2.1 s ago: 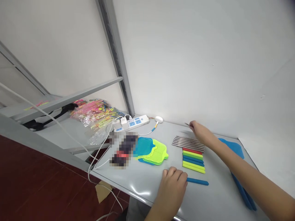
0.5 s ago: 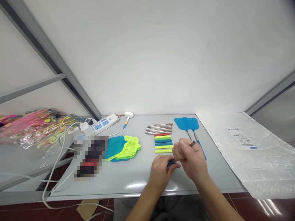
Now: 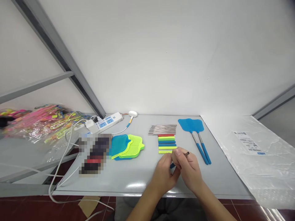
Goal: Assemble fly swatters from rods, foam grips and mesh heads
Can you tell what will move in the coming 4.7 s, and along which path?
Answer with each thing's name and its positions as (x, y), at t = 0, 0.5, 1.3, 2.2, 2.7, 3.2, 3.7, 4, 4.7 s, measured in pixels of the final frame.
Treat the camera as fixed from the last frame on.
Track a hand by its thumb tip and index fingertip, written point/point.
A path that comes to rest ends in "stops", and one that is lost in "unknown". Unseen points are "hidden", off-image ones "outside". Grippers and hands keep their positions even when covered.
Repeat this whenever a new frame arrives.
telescopic metal rod: (184, 155) (183, 151) (179, 156) (126, 132) (123, 128) (147, 142) (162, 204) outside (168, 184)
blue foam grip: (172, 166) hidden hidden hidden hidden (157, 175) (166, 181) (172, 185) (186, 194)
blue mesh swatter head: (119, 144) (119, 144) (119, 144) (119, 149) (122, 143) (130, 155) (122, 182) (123, 208) (133, 164)
left hand: (178, 167)/(180, 165) (177, 165)/(182, 165) (178, 166)/(183, 157) (134, 171)/(138, 165) (125, 166)/(129, 164) (135, 163)/(144, 161) (136, 195)/(151, 189) outside/(164, 220) (150, 172)/(160, 175)
right hand: (176, 151)/(182, 165) (174, 148)/(178, 161) (170, 153)/(174, 164) (123, 140)/(129, 138) (122, 138)/(128, 135) (135, 149)/(142, 151) (169, 219)/(155, 207) outside (171, 192)/(163, 183)

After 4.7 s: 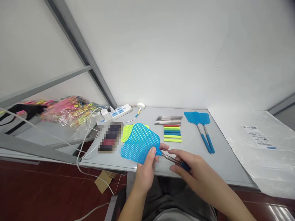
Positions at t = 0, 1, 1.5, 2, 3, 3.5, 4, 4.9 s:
telescopic metal rod: (171, 158) (165, 152) (177, 148) (200, 138) (192, 148) (192, 151) (216, 139) (220, 141)
blue foam grip: (185, 166) (176, 158) (183, 156) (200, 164) (163, 159) (145, 162) (126, 166) (165, 153)
blue mesh swatter head: (141, 144) (136, 133) (159, 122) (202, 115) (250, 123) (230, 127) outside hidden
left hand: (156, 149)/(164, 152) (150, 138)/(163, 143) (172, 138)/(180, 144) (194, 148)/(197, 148) (165, 159)/(162, 168) (173, 164)/(172, 172) (162, 156)/(157, 163) (168, 156)/(164, 159)
right hand: (173, 164)/(166, 158) (177, 155)/(181, 169) (183, 157)/(177, 161) (201, 146)/(192, 148) (223, 131)/(214, 136) (195, 143)/(185, 151) (270, 116)/(268, 122) (245, 127)/(249, 135)

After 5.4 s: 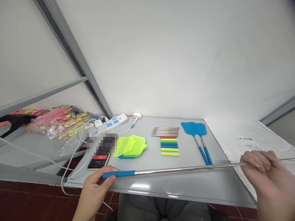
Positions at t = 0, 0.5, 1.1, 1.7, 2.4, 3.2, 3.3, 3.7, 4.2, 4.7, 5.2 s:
telescopic metal rod: (212, 166) (207, 164) (227, 158) (184, 164) (186, 156) (219, 141) (215, 139) (211, 141) (211, 142) stops
blue foam grip: (119, 174) (114, 170) (152, 177) (122, 175) (163, 162) (222, 155) (216, 155) (212, 157) stops
blue mesh swatter head: hidden (294, 153) outside (262, 152) (216, 148) (220, 128) (214, 128) (210, 128) (210, 129) (210, 129) (210, 131)
left hand: (118, 174)/(118, 171) (113, 163)/(111, 172) (153, 169)/(155, 188) (123, 166)/(121, 183) (161, 155)/(163, 173) (164, 158)/(164, 161) (163, 158)/(162, 161) (164, 158)/(163, 161) (164, 158)/(162, 161) (165, 158)/(163, 162) (165, 159)/(165, 165)
right hand: (259, 154)/(277, 163) (247, 154)/(258, 163) (226, 150)/(217, 162) (249, 149)/(232, 140) (201, 146)/(185, 138) (219, 146)/(219, 144) (214, 145)/(215, 142) (210, 145)/(211, 141) (211, 147)/(211, 143) (213, 146)/(212, 142) (211, 142)/(208, 140)

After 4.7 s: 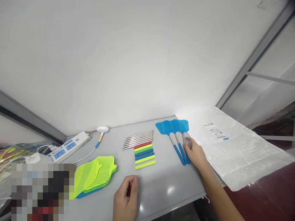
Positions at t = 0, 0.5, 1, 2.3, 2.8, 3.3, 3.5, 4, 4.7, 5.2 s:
telescopic metal rod: hidden hidden (137, 138) (157, 164) (142, 172) (135, 166) (130, 174) (129, 185) (131, 180) (130, 182)
lime green foam grip: (146, 165) (146, 165) (146, 165) (133, 192) (139, 184) (137, 185) (136, 187) hidden hidden hidden
left hand: (138, 180)/(139, 183) (139, 180)/(141, 187) (137, 183)/(138, 171) (138, 187)/(136, 186) (140, 184)/(143, 187) (139, 184)/(144, 183) (138, 184)/(143, 175) (139, 186)/(145, 182) (139, 183)/(145, 185) (140, 181)/(145, 179)
right hand: (186, 143)/(185, 139) (182, 142)/(180, 139) (137, 135)/(137, 136) (158, 148)/(160, 165) (140, 156)/(148, 176) (123, 167)/(133, 183) (118, 178)/(122, 186) (112, 186)/(128, 197) (118, 181)/(131, 191) (117, 182)/(130, 190)

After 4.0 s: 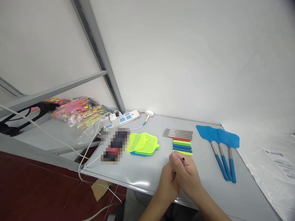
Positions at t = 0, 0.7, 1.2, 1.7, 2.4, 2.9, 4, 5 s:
telescopic metal rod: (183, 160) (181, 158) (178, 158) (183, 154) (142, 154) (155, 152) (177, 156) (199, 144)
lime green foam grip: hidden hidden hidden hidden (166, 163) (178, 169) (187, 167) (197, 167)
lime green mesh swatter head: (137, 141) (137, 141) (137, 141) (137, 141) (137, 141) (137, 141) (139, 144) (174, 160)
left hand: (182, 167)/(186, 167) (181, 165)/(185, 169) (181, 163)/(184, 164) (181, 165)/(185, 163) (161, 153)/(170, 151) (163, 154)/(179, 158) (139, 153)/(142, 143) (177, 181)/(183, 179)
right hand: (170, 153)/(179, 168) (171, 153)/(179, 166) (168, 153)/(176, 165) (172, 153)/(178, 164) (178, 169)/(175, 166) (189, 178)/(195, 189) (186, 170)/(184, 167) (188, 162)/(190, 168)

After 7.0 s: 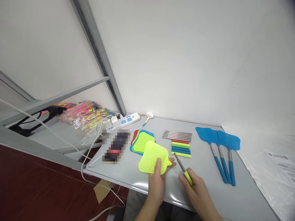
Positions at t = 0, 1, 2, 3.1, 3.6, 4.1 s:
telescopic metal rod: (180, 163) (174, 170) (164, 167) (157, 171) (147, 160) (151, 150)
lime green foam grip: (189, 179) (185, 179) (174, 175) hidden hidden hidden
lime green mesh swatter head: (154, 158) (150, 150) (141, 146) (121, 143) (97, 132) (90, 115)
left hand: (160, 158)/(166, 155) (158, 153)/(163, 152) (152, 155)/(161, 157) (135, 152)/(144, 156) (129, 149)/(135, 153) (135, 140)/(141, 139)
right hand: (179, 175)/(187, 184) (182, 180)/(186, 190) (172, 175)/(173, 186) (178, 186)/(187, 202) (183, 179)/(190, 192) (207, 181)/(210, 192)

